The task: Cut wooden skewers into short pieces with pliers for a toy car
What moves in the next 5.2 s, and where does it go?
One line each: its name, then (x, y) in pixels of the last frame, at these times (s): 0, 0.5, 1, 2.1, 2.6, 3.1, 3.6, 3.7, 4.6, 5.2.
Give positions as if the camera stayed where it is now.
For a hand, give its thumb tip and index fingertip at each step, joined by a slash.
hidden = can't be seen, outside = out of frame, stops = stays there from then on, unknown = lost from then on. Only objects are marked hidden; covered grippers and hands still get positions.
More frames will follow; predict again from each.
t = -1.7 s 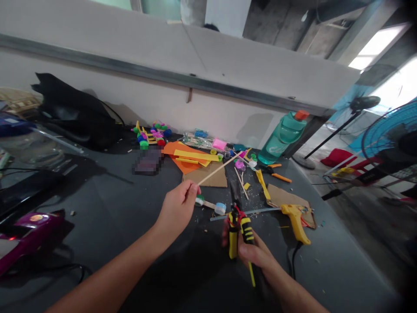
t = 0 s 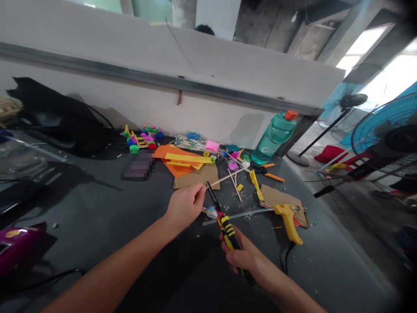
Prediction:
right hand: (230, 259)/(222, 240) (227, 260)/(221, 242) (226, 255)/(220, 240) (229, 267)/(224, 248) (227, 267)/(222, 250) (229, 265)/(225, 248) (228, 265)/(224, 247) (230, 266)/(226, 248) (230, 264)/(224, 245) (227, 256)/(220, 240)

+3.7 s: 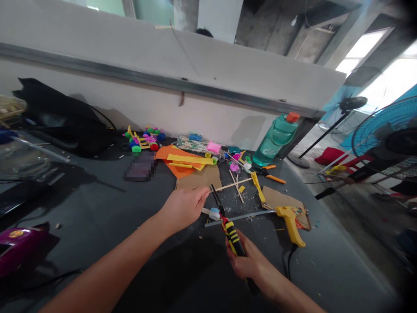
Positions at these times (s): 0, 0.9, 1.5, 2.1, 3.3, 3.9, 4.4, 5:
long wooden skewer: (230, 185) (230, 186) (230, 182) (229, 187) (283, 199) stops
left hand: (206, 194)/(207, 198) (203, 196)/(208, 195) (204, 194)/(208, 193) (205, 196)/(208, 198) (208, 190)/(210, 198) (208, 191)/(205, 204) stops
right hand: (232, 268)/(229, 249) (233, 265)/(227, 246) (230, 257)/(223, 241) (227, 258)/(222, 242) (231, 256)/(226, 235) (230, 250)/(231, 231) (230, 250)/(231, 228) (228, 256)/(229, 232)

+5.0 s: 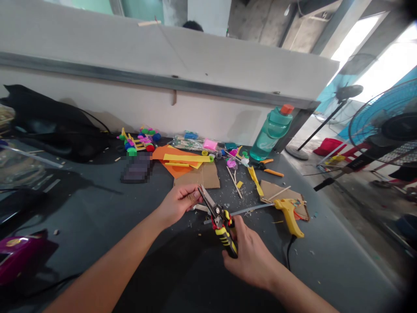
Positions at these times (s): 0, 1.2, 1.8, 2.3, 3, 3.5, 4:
yellow and black cutting pliers: (222, 222) (223, 224) (230, 213) (239, 212) (236, 212) (224, 217) (223, 218)
short wooden skewer piece: (198, 191) (201, 191) (193, 182) hidden hidden (203, 190) (201, 192)
stick chassis with bottle-cap wheels: (201, 208) (201, 208) (201, 208) (199, 201) (187, 177) stops
left hand: (204, 192)/(201, 204) (206, 193)/(202, 203) (195, 184)/(193, 192) (189, 203)/(189, 197) unknown
right hand: (228, 251)/(227, 228) (233, 256)/(232, 236) (231, 238)/(234, 223) (234, 229)/(236, 213) (232, 232)/(234, 217) (230, 242)/(231, 223) (229, 243)/(231, 223)

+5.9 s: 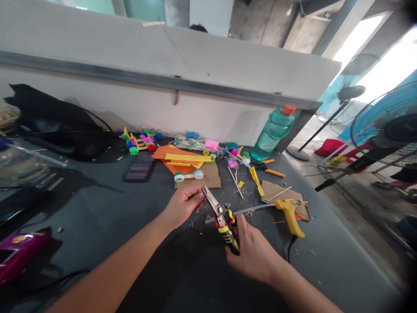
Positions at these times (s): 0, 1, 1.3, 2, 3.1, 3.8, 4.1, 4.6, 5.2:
left hand: (208, 193)/(205, 204) (209, 194)/(207, 203) (209, 196)/(205, 208) (209, 196)/(206, 206) (210, 196)/(204, 207) (209, 198)/(206, 207) (210, 197)/(205, 209) (205, 190)/(205, 196) (204, 191)/(201, 200)
right hand: (231, 248)/(230, 225) (228, 246)/(231, 225) (229, 252)/(230, 231) (226, 250)/(231, 230) (228, 249)/(231, 232) (225, 253)/(230, 232) (228, 250)/(232, 235) (227, 244)/(230, 227) (226, 250)/(229, 226)

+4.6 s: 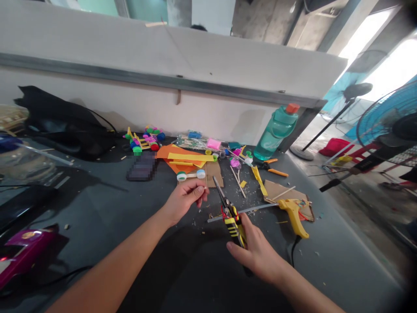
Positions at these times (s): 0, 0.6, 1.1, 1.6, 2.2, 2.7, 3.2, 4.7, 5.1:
yellow and black cutting pliers: (231, 217) (225, 220) (225, 224) (226, 224) (226, 225) (231, 219) (225, 223) (228, 219) (225, 221)
right hand: (230, 243)/(232, 226) (228, 249)/(231, 225) (229, 253)/(232, 235) (231, 247)/(235, 234) (232, 251)/(235, 236) (230, 249)/(226, 227) (227, 255)/(228, 230) (229, 248)/(233, 229) (228, 247)/(232, 225)

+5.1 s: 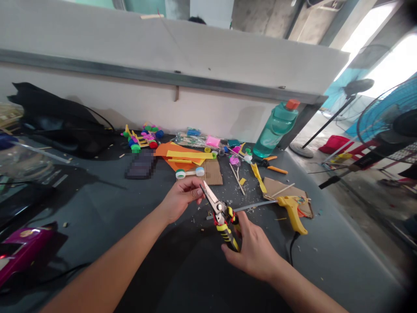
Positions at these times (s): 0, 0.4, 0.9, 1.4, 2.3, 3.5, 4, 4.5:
yellow and black cutting pliers: (223, 218) (223, 220) (224, 220) (224, 220) (227, 214) (250, 176) (223, 168) (223, 168)
short wooden skewer piece: (202, 187) (202, 188) (203, 189) (204, 190) (205, 190) (208, 195) (205, 193) (211, 189)
left hand: (205, 191)/(205, 191) (206, 193)/(204, 194) (207, 194)/(204, 195) (207, 193)/(203, 194) (206, 190)/(203, 194) (208, 196)/(209, 201) (205, 193)/(207, 198) (211, 188)/(211, 195)
right hand: (227, 244)/(231, 222) (227, 245)/(231, 228) (226, 245)/(232, 228) (228, 243)/(232, 228) (229, 236)/(235, 223) (248, 181)/(244, 186) (226, 184)/(234, 181) (222, 181)/(217, 179)

